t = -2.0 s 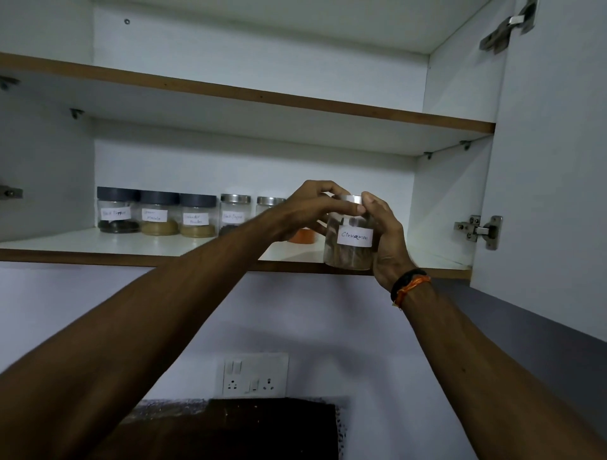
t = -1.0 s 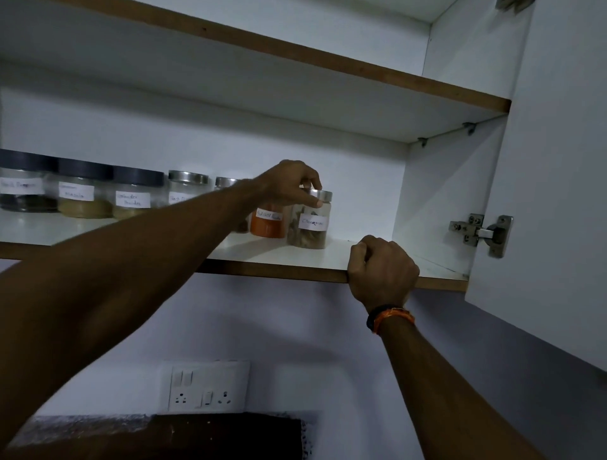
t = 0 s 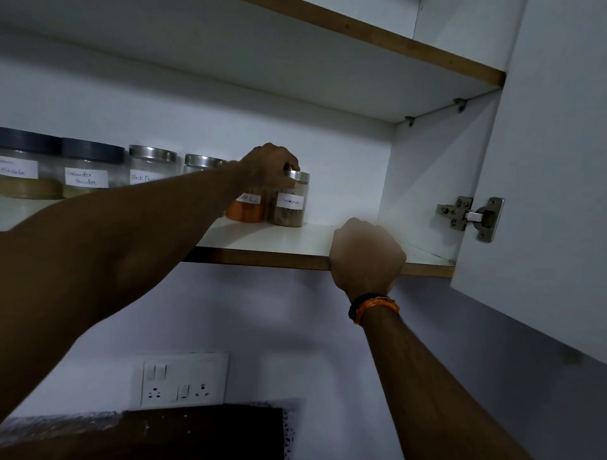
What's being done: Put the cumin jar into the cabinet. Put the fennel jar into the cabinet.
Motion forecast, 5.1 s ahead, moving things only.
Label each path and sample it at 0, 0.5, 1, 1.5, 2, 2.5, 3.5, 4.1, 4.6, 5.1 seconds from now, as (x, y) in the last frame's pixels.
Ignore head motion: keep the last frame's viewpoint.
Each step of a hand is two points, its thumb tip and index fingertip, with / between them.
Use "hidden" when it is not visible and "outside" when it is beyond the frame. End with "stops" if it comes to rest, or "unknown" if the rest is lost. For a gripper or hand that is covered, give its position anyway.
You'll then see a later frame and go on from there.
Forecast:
fennel jar with green seeds: hidden hidden hidden outside outside outside outside outside outside (235, 388)
left hand: (292, 181)/(292, 174) (288, 185)/(288, 158) (308, 272)/(308, 232) outside outside outside outside outside outside (260, 431)/(235, 318)
right hand: (350, 228)/(345, 244) (348, 231)/(346, 247) (323, 277)/(333, 250) outside/(321, 457) outside outside outside outside (230, 458)/(236, 426) (284, 289)/(283, 279)

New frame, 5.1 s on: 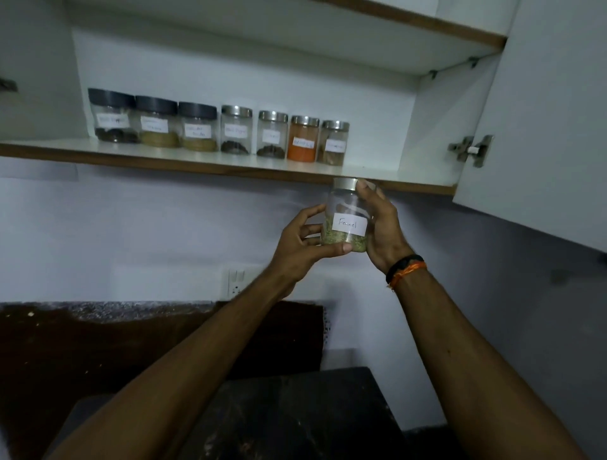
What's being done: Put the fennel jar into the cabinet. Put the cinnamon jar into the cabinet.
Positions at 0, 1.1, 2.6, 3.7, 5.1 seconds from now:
fennel jar with green seeds: (348, 215) (389, 146) (363, 149) stops
left hand: (349, 248)/(326, 206) (394, 123)/(392, 121) (368, 135)/(364, 128) (361, 135)/(361, 127) (376, 323)/(383, 305)
right hand: (357, 186)/(350, 187) (401, 118)/(400, 121) (406, 157)/(402, 175) (406, 157)/(402, 174) (395, 321)/(395, 299)

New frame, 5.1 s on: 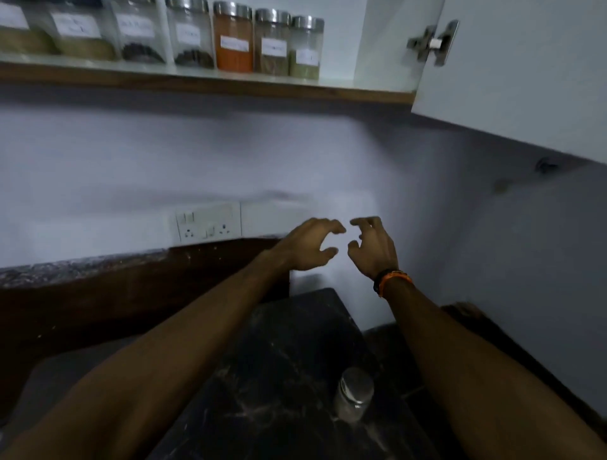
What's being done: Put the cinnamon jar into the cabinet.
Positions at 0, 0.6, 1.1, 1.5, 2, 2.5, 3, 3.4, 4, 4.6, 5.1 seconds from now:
cinnamon jar with steel lid: (353, 396) (353, 396) (346, 394) (308, 390) (288, 355) (288, 319) (309, 210) (341, 113) (367, 45) (345, 42) (348, 49)
left hand: (335, 250)/(341, 231) (328, 374)/(335, 361) (319, 393)/(321, 379) (286, 379)/(291, 386) (276, 362)/(278, 354) (292, 337)/(276, 311) (303, 186)/(304, 188) (336, 92)/(334, 101) (375, 26)/(365, 32) (349, 26)/(341, 13) (358, 30)/(357, 18)
right hand: (353, 246)/(353, 224) (343, 368)/(354, 351) (330, 399)/(351, 367) (314, 394)/(313, 363) (294, 343)/(295, 329) (297, 294)/(293, 293) (325, 183)/(317, 179) (360, 84)/(347, 88) (386, 16)/(377, 17) (374, 71)/(370, 87) (379, 74)/(372, 86)

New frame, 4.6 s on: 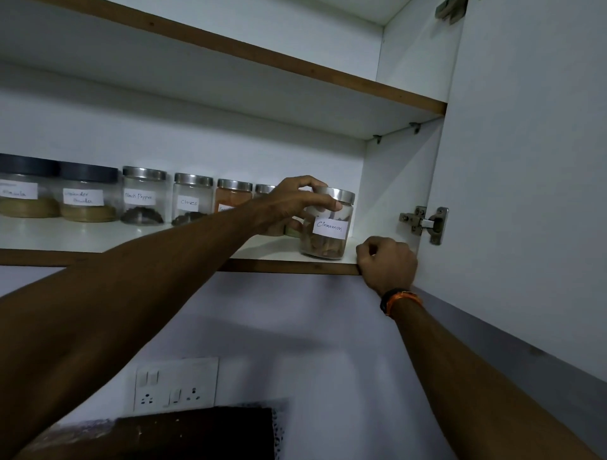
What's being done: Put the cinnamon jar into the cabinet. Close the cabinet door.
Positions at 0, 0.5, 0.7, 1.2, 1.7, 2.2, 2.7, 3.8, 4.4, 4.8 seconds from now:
left hand: (334, 207)/(329, 194) (348, 205)/(347, 195) (346, 207)/(344, 193) (341, 207)/(336, 200) (339, 207)/(333, 202) (337, 211)/(340, 186) (289, 243)/(304, 211) outside unknown
right hand: (365, 242)/(362, 255) (370, 246)/(365, 255) (371, 246)/(364, 254) (371, 246)/(363, 254) (371, 246)/(364, 255) (372, 246)/(369, 260) (363, 248)/(361, 262) outside unknown

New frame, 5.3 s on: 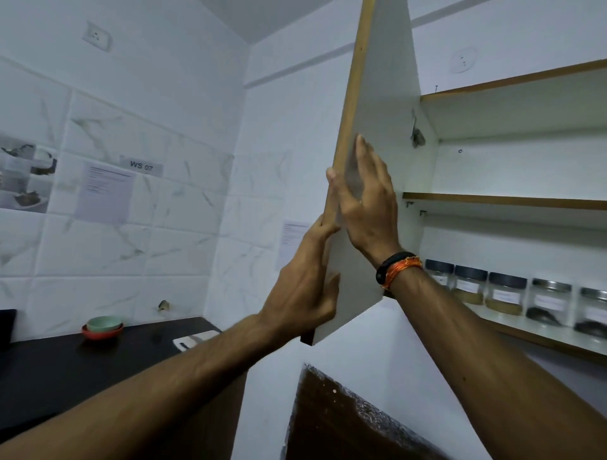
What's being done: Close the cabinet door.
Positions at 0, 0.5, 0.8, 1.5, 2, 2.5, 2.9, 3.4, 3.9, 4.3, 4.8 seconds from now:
left-hinged wooden cabinet door: (372, 166) (471, 193) (497, 203) (500, 214) (496, 210) (490, 214) (481, 227) (479, 231) stops
left hand: (343, 273)/(342, 220) (529, 346)/(498, 252) outside/(567, 275) (595, 360)/(581, 306) (571, 351)/(572, 309) (563, 352)/(567, 310) outside outside unknown
right hand: (332, 170)/(363, 136) (516, 184)/(553, 142) (595, 211)/outside outside (587, 296)/(602, 253) (591, 304)/(597, 258) outside outside unknown

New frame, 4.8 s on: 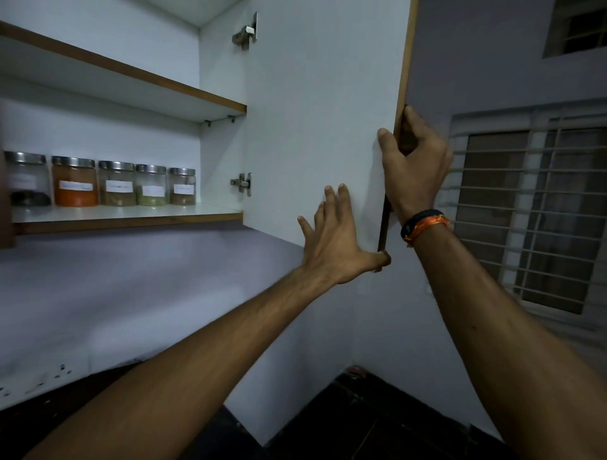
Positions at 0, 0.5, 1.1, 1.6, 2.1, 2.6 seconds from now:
right-hinged wooden cabinet door: (324, 123) (258, 118) (181, 101) (158, 96) (162, 107) (156, 118)
left hand: (386, 262)/(340, 186) (280, 262)/(253, 187) (93, 254)/(69, 180) (45, 248)/(15, 182) (34, 243)/(15, 176) (17, 242)/(12, 179)
right hand: (385, 129)/(405, 110) (246, 94)/(279, 73) (67, 122)/(106, 75) (51, 175)/(45, 124) (25, 215)/(46, 157) (23, 225)/(47, 164)

